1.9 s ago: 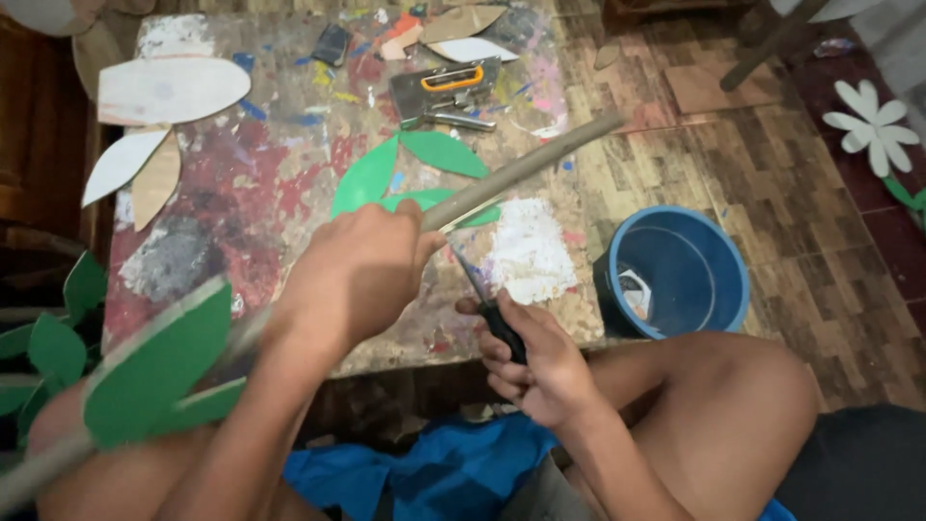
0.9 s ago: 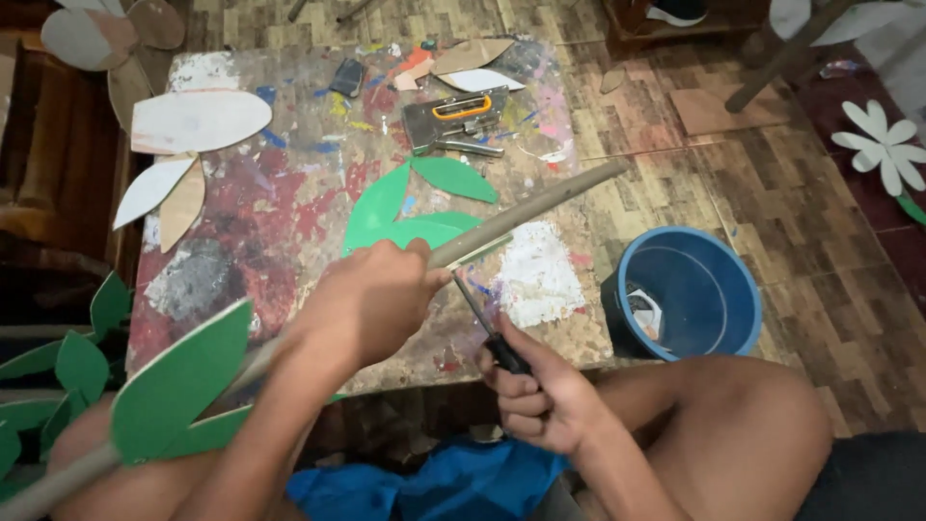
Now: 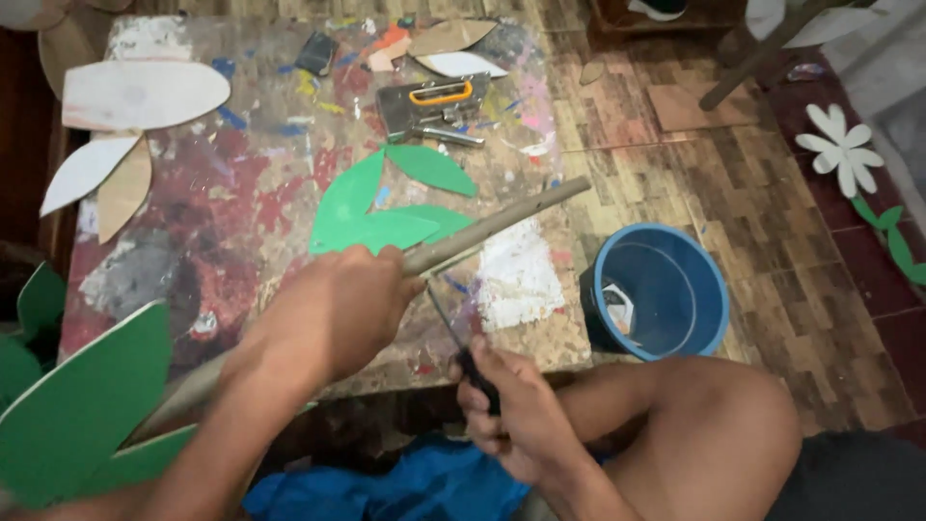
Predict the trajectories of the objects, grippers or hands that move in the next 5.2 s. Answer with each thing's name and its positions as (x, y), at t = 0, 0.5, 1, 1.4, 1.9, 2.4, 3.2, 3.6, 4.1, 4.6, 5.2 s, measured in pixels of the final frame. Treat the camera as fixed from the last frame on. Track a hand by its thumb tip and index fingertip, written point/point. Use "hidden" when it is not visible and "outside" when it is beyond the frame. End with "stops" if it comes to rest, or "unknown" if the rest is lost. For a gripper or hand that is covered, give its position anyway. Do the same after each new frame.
wooden branch with green leaves: (210, 379) (198, 379) (192, 349) (209, 345) (218, 344) (237, 349) (249, 292) (239, 294) (237, 286) (238, 293) (234, 281)
black-handled screwdriver: (462, 350) (469, 355) (504, 349) (521, 360) (564, 342) (582, 330) (619, 294) (545, 307) (568, 298) (591, 293) (602, 276)
left hand: (415, 288)/(383, 299) (421, 279)/(393, 292) (419, 301)/(388, 321) (454, 309)/(437, 320) (455, 293)/(442, 306) (475, 276)/(409, 309) (455, 286)/(396, 320) (405, 276)/(367, 304) (329, 273)/(319, 294) (367, 460)/(348, 471) (392, 411)/(376, 371)
right hand: (476, 340)/(459, 376) (486, 344)/(472, 375) (450, 377)/(488, 381) (458, 368)/(491, 377) (514, 347)/(523, 350) (524, 341)/(551, 349) (598, 305)/(619, 292) (535, 323)/(558, 338) (551, 306)/(572, 330) (569, 299)/(589, 340) (585, 274)/(591, 313)

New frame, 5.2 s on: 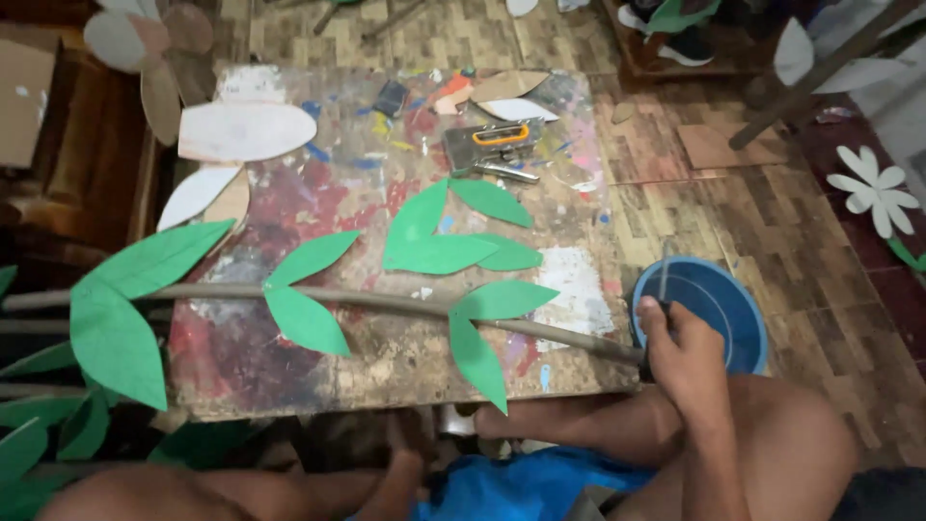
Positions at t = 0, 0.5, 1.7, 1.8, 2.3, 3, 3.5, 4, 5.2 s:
black-handled screwdriver: (661, 301) (630, 301) (616, 324) (601, 331) (541, 367) (499, 368) (512, 365) (474, 372) (496, 381)
left hand: (440, 424)/(425, 385) (412, 471)/(386, 406) (458, 452)/(437, 443) (469, 461)/(456, 452) (464, 352)/(472, 350) (445, 345)/(444, 336) (449, 340)/(461, 341) (443, 334)/(450, 335) (483, 349)/(497, 366)
right hand: (646, 299)/(650, 335) (617, 308)/(650, 346) (600, 332)/(625, 366) (587, 336)/(608, 365) (527, 371)/(538, 380) (501, 379)/(507, 360) (516, 378)/(510, 353) (483, 382)/(488, 397) (506, 374)/(499, 404)

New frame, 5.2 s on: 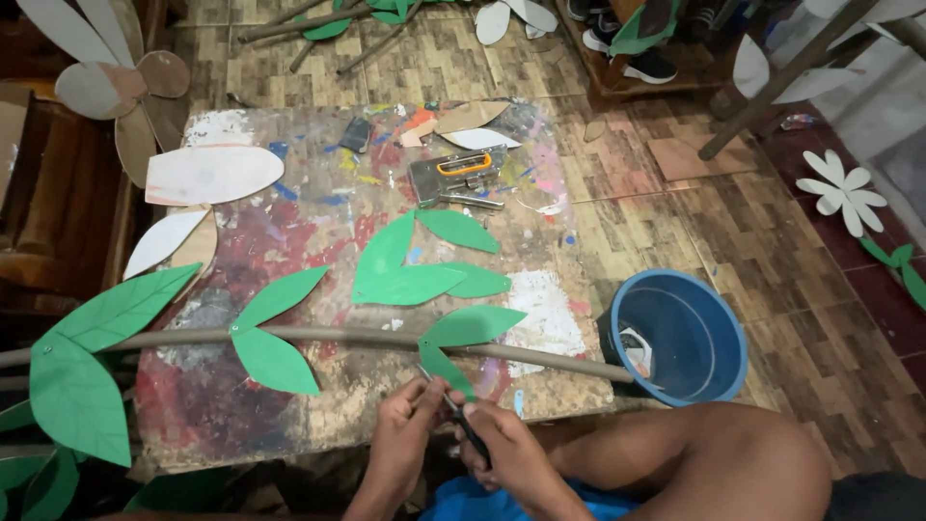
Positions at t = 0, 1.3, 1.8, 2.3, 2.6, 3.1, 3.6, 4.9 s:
black-handled screwdriver: (457, 412) (405, 415) (413, 416) (433, 415) (441, 418) (449, 417) (443, 414) (439, 414)
left hand: (441, 381)/(457, 396) (348, 355)/(363, 341) (356, 365)/(366, 350) (397, 376)/(403, 371) (408, 380)/(414, 378) (427, 387)/(420, 393) (439, 393)/(438, 384) (414, 384)/(415, 393)
right hand: (467, 404)/(461, 436) (413, 443)/(420, 433) (422, 443)/(435, 452) (435, 440)/(447, 435) (442, 433)/(445, 440) (448, 431)/(451, 418) (446, 436)/(459, 399) (433, 429)/(454, 425)

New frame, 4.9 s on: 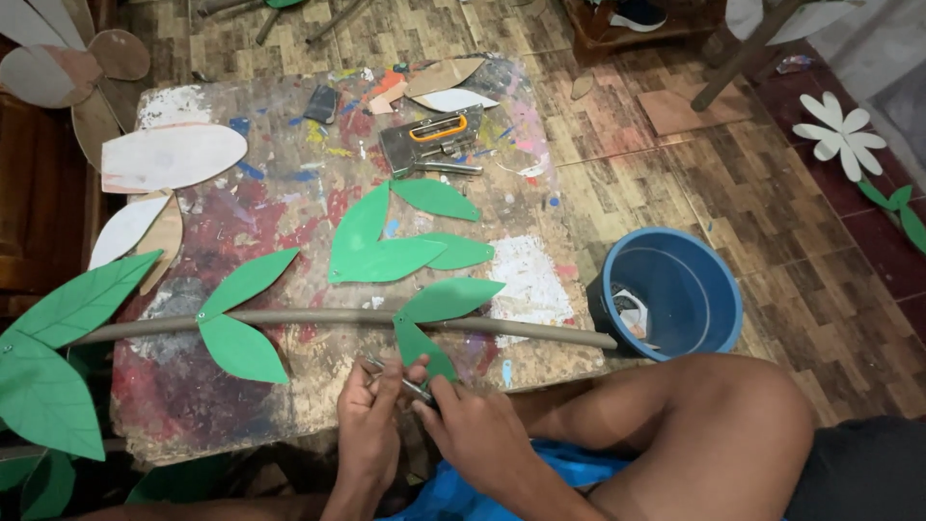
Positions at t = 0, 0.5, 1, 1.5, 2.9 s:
black-handled screwdriver: (422, 392) (419, 396) (434, 401) (415, 388) (456, 429)
left hand: (394, 365)/(396, 373) (397, 364)/(388, 385) (411, 367)/(425, 360) (415, 382)/(427, 382) (421, 382)/(425, 370)
right hand: (417, 408)/(439, 402) (411, 407)/(424, 403) (420, 376)/(416, 410) (421, 397)/(430, 435) (442, 385)/(443, 435)

